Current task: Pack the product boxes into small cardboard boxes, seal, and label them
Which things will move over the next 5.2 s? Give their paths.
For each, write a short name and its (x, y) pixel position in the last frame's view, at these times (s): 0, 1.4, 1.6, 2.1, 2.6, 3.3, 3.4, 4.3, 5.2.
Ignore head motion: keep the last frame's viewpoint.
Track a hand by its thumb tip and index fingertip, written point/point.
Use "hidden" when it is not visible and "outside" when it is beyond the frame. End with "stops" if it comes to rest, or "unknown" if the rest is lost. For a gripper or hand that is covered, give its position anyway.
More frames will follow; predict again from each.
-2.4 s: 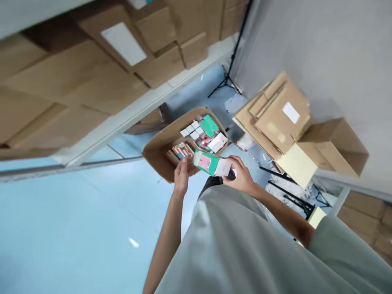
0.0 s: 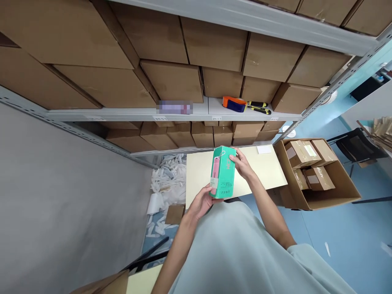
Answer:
green product box with pink bottle picture: (223, 172) (207, 179) (207, 180) (209, 179) (209, 179) (209, 179) (210, 179) (201, 195) (203, 178)
left hand: (213, 186)/(219, 180) (203, 194)/(201, 186) (200, 195)/(203, 186) (206, 194)/(201, 187) (198, 193)/(205, 185) (200, 197)/(202, 188) (200, 196)/(204, 188) (191, 177)/(203, 180) (200, 190)/(192, 173)
right hand: (228, 156)/(227, 150) (209, 166)/(213, 158) (215, 163)/(215, 154) (209, 167)/(214, 158) (215, 159)/(214, 155) (215, 161)/(215, 153) (215, 162)/(216, 155) (200, 220)/(196, 222) (213, 176)/(213, 180)

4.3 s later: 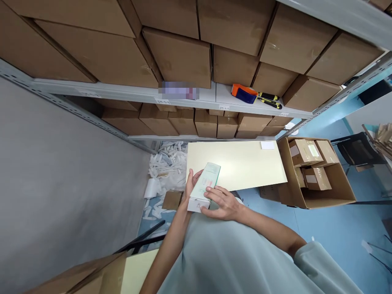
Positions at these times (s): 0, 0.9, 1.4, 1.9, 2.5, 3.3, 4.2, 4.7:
green product box with pink bottle picture: (205, 187) (207, 169) (197, 158) (195, 153) stops
left hand: (194, 168)/(206, 171) (204, 182)/(197, 164) (196, 174)/(187, 164) (203, 167)/(191, 161) (192, 207)/(177, 196) outside outside outside
right hand: (203, 213)/(199, 214) (215, 168)/(215, 172) (206, 148)/(207, 149) (195, 143)/(195, 141) (195, 187)/(207, 184) outside outside outside

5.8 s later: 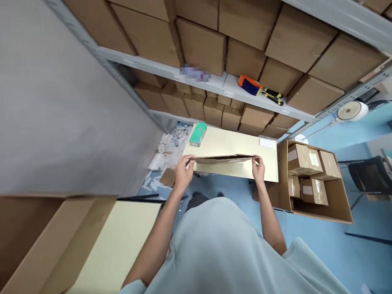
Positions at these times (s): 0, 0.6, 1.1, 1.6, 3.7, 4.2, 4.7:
small cardboard box with white label: (223, 159) (232, 143) (232, 140) (232, 142) (223, 144) (229, 144) (233, 145)
left hand: (193, 160)/(195, 158) (220, 143)/(217, 131) (221, 144)/(219, 143) (222, 142)/(218, 136) (216, 133)/(212, 131) (223, 134)/(216, 134) (225, 136)/(221, 140)
right hand: (254, 159)/(253, 157) (252, 149)/(250, 153) (246, 147)/(245, 146) (246, 145)/(248, 140) (241, 149)/(240, 153) (251, 153)/(250, 155) (248, 144)/(243, 151)

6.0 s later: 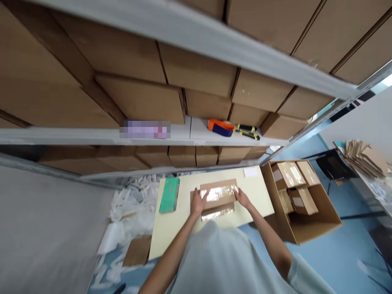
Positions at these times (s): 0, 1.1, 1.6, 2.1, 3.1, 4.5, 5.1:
orange and blue tape dispenser: (221, 127) (215, 129) (229, 179) (225, 191) (227, 202) (231, 185) (231, 186)
left hand: (209, 188)/(200, 184) (215, 153)/(213, 143) (228, 192)/(226, 189) (214, 200)/(210, 188) (217, 203)/(215, 206) (197, 194)/(195, 196) (205, 193)/(200, 194)
right hand: (231, 189)/(231, 188) (222, 140)/(218, 132) (230, 190)/(225, 183) (226, 203)/(226, 198) (231, 215)/(234, 210) (234, 191)/(238, 190) (234, 193)/(239, 190)

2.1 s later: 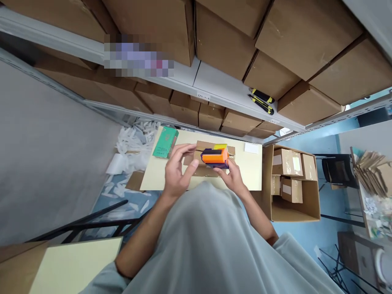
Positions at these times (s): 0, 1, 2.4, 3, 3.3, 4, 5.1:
small cardboard box with white label: (205, 158) (205, 158) (205, 158) (205, 158) (211, 159) (217, 160) (220, 160)
orange and blue tape dispenser: (215, 157) (213, 167) (225, 154) (224, 155) (225, 157) (239, 158) (245, 161)
left hand: (197, 159)/(197, 146) (200, 163)/(198, 166) (188, 151)/(185, 153) (196, 153)/(192, 153) (208, 157)/(199, 148) (213, 171)/(199, 146) (217, 171)/(201, 146)
right hand: (211, 168)/(214, 164) (214, 180)/(218, 177) (225, 160)/(230, 161) (224, 162)/(230, 161) (224, 163)/(230, 164) (239, 164)/(244, 165) (239, 165)/(239, 163)

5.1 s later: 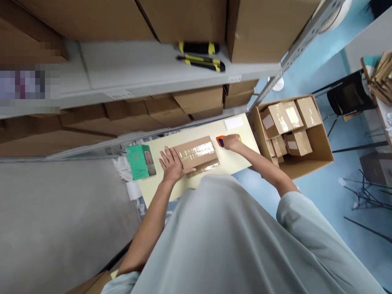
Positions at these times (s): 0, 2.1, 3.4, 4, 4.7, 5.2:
small cardboard box with white label: (197, 155) (194, 157) (184, 155) (185, 156) (189, 160) (196, 156)
orange and blue tape dispenser: (227, 141) (122, 53) stops
left hand: (200, 166)/(171, 148) (174, 159)/(175, 157) (145, 166)/(155, 161) (167, 172)/(165, 161) (181, 184)/(176, 176) (188, 180)/(167, 163)

